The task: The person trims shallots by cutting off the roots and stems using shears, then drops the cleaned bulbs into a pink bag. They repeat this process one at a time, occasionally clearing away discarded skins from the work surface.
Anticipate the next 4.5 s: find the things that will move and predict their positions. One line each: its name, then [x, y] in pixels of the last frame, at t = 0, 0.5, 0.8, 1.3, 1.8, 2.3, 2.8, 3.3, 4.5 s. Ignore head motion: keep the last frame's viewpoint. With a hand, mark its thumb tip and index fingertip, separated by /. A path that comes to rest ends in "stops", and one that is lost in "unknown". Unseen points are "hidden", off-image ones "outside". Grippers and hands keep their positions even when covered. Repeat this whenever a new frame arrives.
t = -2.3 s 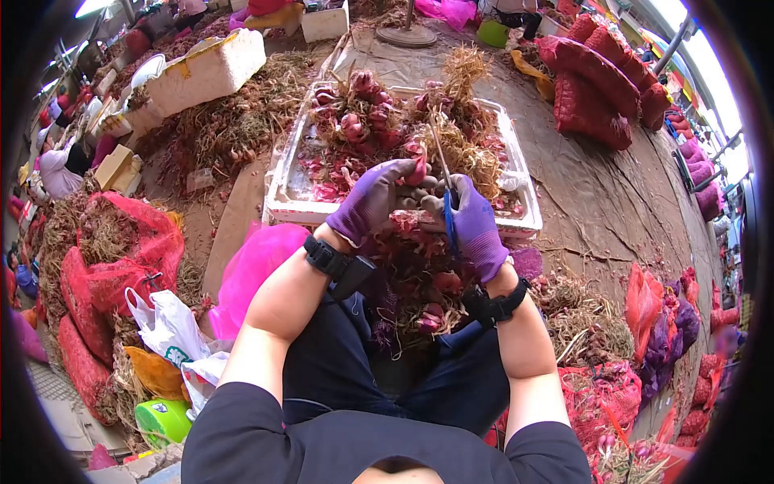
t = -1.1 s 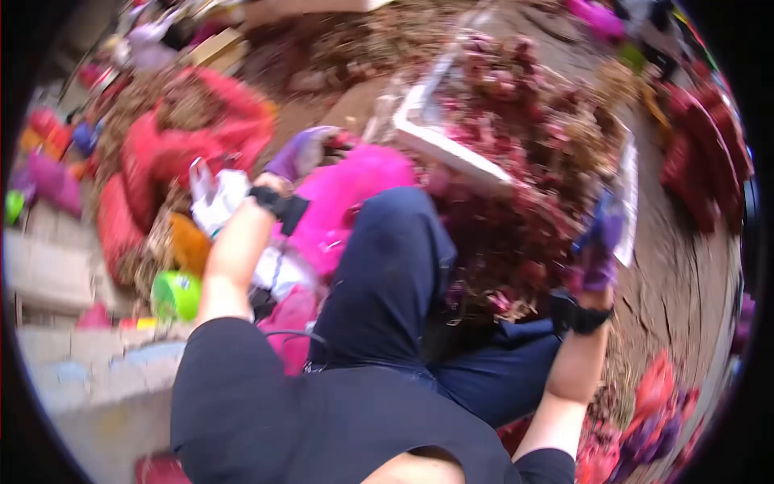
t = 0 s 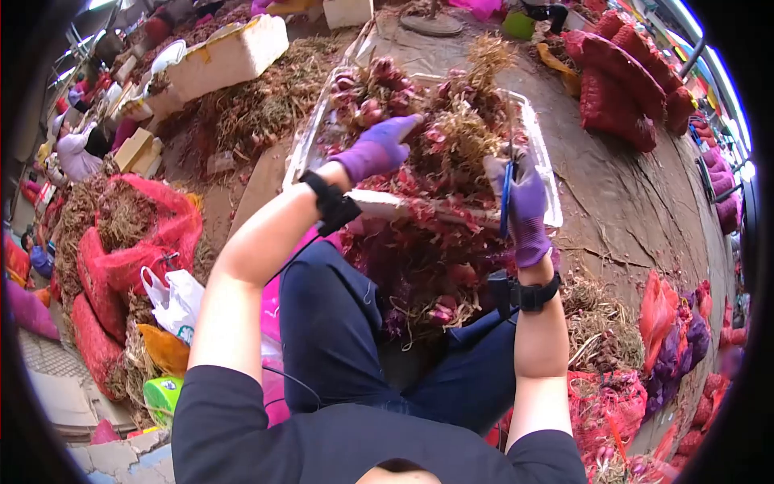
blue-handled shears: [508, 169] [509, 167] [495, 168] [483, 172] [477, 170] [485, 165] [468, 187] [463, 195] [483, 180]
shallot bunch with dry stems: [460, 136] [465, 143] [481, 128] [493, 153] [488, 152] [467, 141] [492, 148] stops
red shallot: hidden hidden [460, 130] [460, 164] [460, 170] [440, 164] [429, 134] [434, 136] hidden
left hand: [402, 145]/[420, 117] [447, 154]/[452, 135] [458, 143]/[457, 109] [443, 166]/[454, 142] [469, 178]/[452, 163] [441, 150]/[442, 159] [434, 144]/[426, 136] [438, 141]/[431, 137] [400, 132]/[410, 122]
right hand: [488, 159]/[499, 159] [491, 166]/[503, 165] [476, 172]/[482, 154] [474, 182]/[477, 166] [475, 172]/[476, 166] [475, 168]/[477, 169] [470, 174]/[450, 202] [472, 162]/[445, 195] [478, 178]/[474, 187]

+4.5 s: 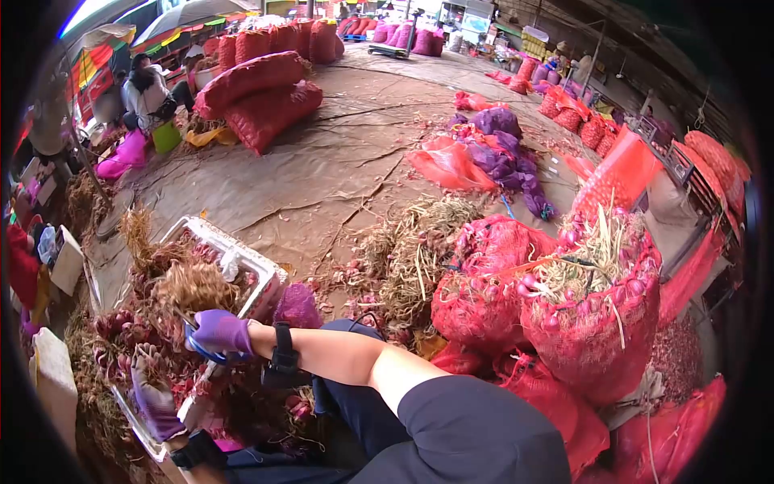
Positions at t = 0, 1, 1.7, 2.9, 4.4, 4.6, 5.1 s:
blue-handled shears: [193, 333] [179, 332] [195, 323] [185, 336] [186, 352] stops
red shallot: hidden hidden hidden [183, 349] [155, 359] [159, 358] [160, 351]
left hand: [143, 363]/[140, 349] [158, 359]/[157, 346] [182, 355]/[177, 338] [179, 353]/[177, 342] [145, 364]/[146, 344] [150, 359]/[149, 340] [158, 361]/[145, 341]
right hand: [187, 340]/[198, 340] [175, 349]/[175, 332] [180, 331]/[175, 317] [190, 352]/[175, 332] [191, 381]/[189, 346] [185, 380]/[186, 347] [185, 376]/[191, 351]

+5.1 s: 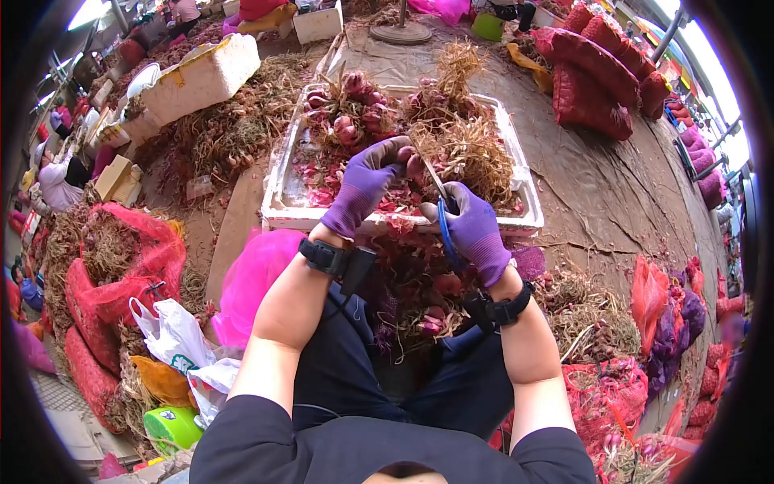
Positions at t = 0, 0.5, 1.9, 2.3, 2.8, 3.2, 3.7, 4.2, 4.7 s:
blue-handled shears: [441, 194] [444, 195] [482, 175] [492, 169] [470, 175] [470, 177] [482, 180] [468, 181] [449, 181]
red shallot: [411, 162] [411, 163] [446, 192] [446, 194] [435, 195] [441, 189] [448, 183] [437, 181] [401, 171]
left hand: [400, 166]/[406, 140] [394, 174]/[410, 141] [442, 202]/[457, 188] [431, 204]/[452, 197] [423, 224]/[443, 208] [437, 186]/[440, 194] [428, 178]/[432, 158] [440, 184]/[455, 181] [395, 151]/[415, 154]
right hand: [422, 208]/[444, 197] [423, 208]/[449, 198] [464, 187]/[472, 168] [486, 177]/[495, 162] [447, 191]/[454, 169] [449, 187]/[459, 171] [469, 173]/[457, 171] [451, 185]/[443, 176] [426, 202]/[451, 181]

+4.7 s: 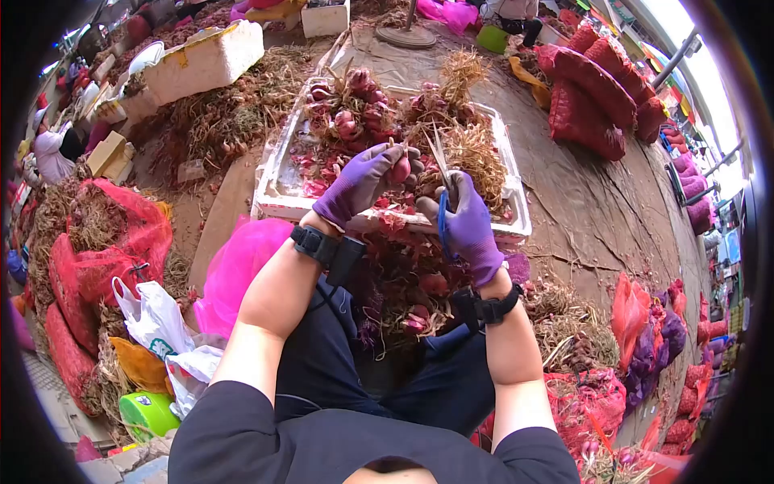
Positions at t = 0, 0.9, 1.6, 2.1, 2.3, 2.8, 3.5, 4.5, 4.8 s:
blue-handled shears: [445, 181] [435, 188] [492, 190] [482, 174] [501, 166] [492, 177] [461, 173] [464, 179] [479, 178]
red shallot: [399, 168] [408, 179] [331, 154] hidden hidden hidden hidden hidden hidden
left hand: [396, 149]/[414, 154] [417, 172]/[425, 170] [331, 158]/[346, 152] [251, 286]/[245, 286] [255, 255]/[254, 259] [428, 177]/[429, 153] [440, 182]/[428, 178] [419, 166]/[431, 161] [439, 193]/[447, 173]
right hand: [422, 200]/[447, 182] [412, 208]/[441, 190] [462, 187]/[480, 170] [469, 174]/[471, 166] [485, 162]/[489, 160] [474, 175]/[483, 169] [451, 181]/[465, 162] [444, 176]/[447, 182] [456, 184]/[467, 170]

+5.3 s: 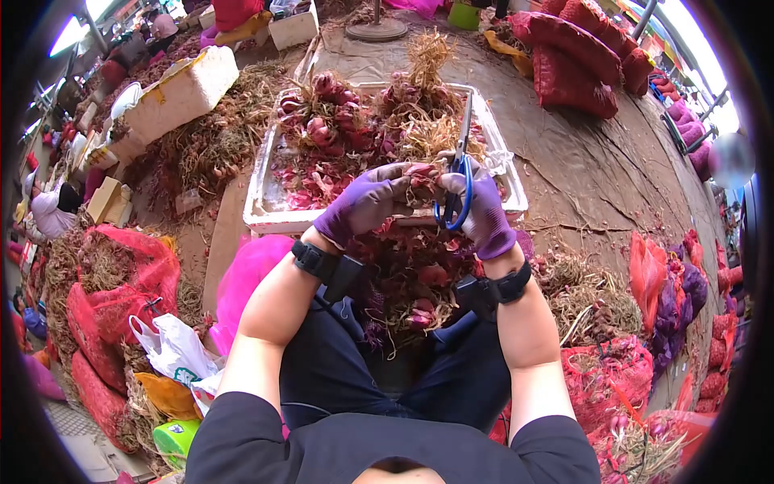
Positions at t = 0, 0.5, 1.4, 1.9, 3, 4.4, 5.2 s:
blue-handled shears: [461, 160] [459, 158] [453, 163] [450, 164] [405, 184] [416, 175] [414, 171]
red shallot: [422, 177] [418, 177] [411, 178] [418, 182] [368, 154] [376, 158] [369, 155]
left hand: [413, 174]/[434, 168] [399, 171]/[423, 163] [400, 166]/[408, 157] [411, 182]/[416, 146] [358, 144]/[373, 143] [367, 151]/[387, 156] [365, 148]/[382, 160]
right hand: [445, 178]/[443, 157] [435, 171]/[442, 150] [430, 176]/[438, 150] [434, 179]/[440, 152] [378, 206]/[409, 183] [408, 194]/[422, 177] [392, 198]/[421, 170]

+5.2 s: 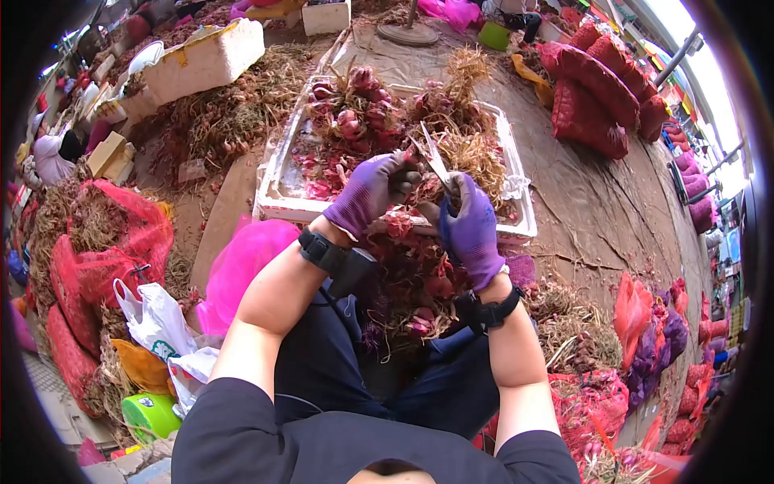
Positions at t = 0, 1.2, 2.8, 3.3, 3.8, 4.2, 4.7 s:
blue-handled shears: [446, 183] [475, 186] [487, 185] [479, 174] [510, 179] [501, 180] [463, 195]
red shallot: [404, 159] [443, 194] hidden hidden hidden hidden hidden
left hand: [401, 151]/[415, 166] [447, 180]/[454, 178] [259, 277]/[253, 269] [367, 157]/[370, 126] [444, 162]/[443, 146] [444, 199]/[463, 162] [435, 203]/[436, 190]
right hand: [421, 205]/[453, 183] [456, 188]/[457, 179] [474, 182]/[479, 168] [460, 184]/[481, 177] [489, 185]/[509, 179] [482, 188]/[498, 184] [453, 200]/[465, 191]

